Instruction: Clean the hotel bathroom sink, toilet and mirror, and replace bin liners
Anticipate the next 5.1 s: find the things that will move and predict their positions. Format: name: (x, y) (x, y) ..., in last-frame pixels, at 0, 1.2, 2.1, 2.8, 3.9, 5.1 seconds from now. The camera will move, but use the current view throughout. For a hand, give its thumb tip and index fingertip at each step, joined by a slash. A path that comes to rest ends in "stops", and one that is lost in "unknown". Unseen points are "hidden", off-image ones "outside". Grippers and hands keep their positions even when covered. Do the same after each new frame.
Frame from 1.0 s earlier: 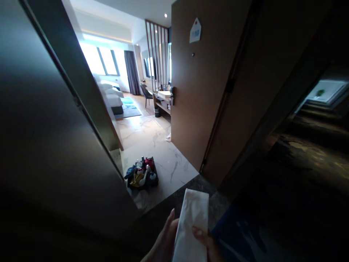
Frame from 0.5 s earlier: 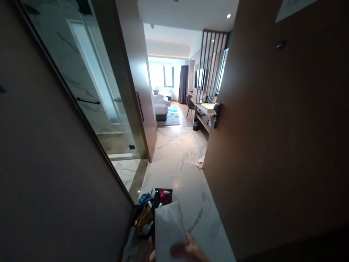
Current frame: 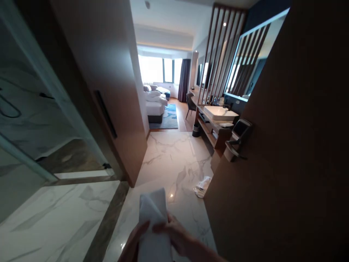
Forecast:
stack of white tissues: (153, 222) (195, 114) (219, 111) (219, 108) (226, 104) (239, 114)
right hand: (156, 232)/(153, 218) (224, 120)/(226, 121) (219, 110)/(220, 113) (218, 107)/(219, 110) (226, 103)/(228, 106) (225, 114)/(230, 114)

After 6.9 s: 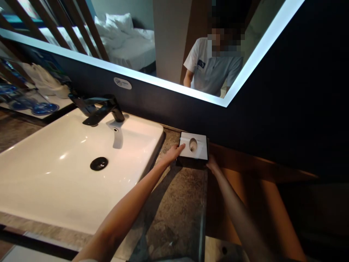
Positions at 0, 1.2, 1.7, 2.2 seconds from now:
black square tissue box: (193, 153) (187, 145) (184, 145) (188, 143)
left hand: (185, 143)/(184, 148) (185, 157)/(180, 163) (187, 158)/(182, 163) (187, 150)/(182, 154)
right hand: (200, 158)/(199, 155) (206, 153)/(200, 156) (203, 157)/(202, 156) unknown

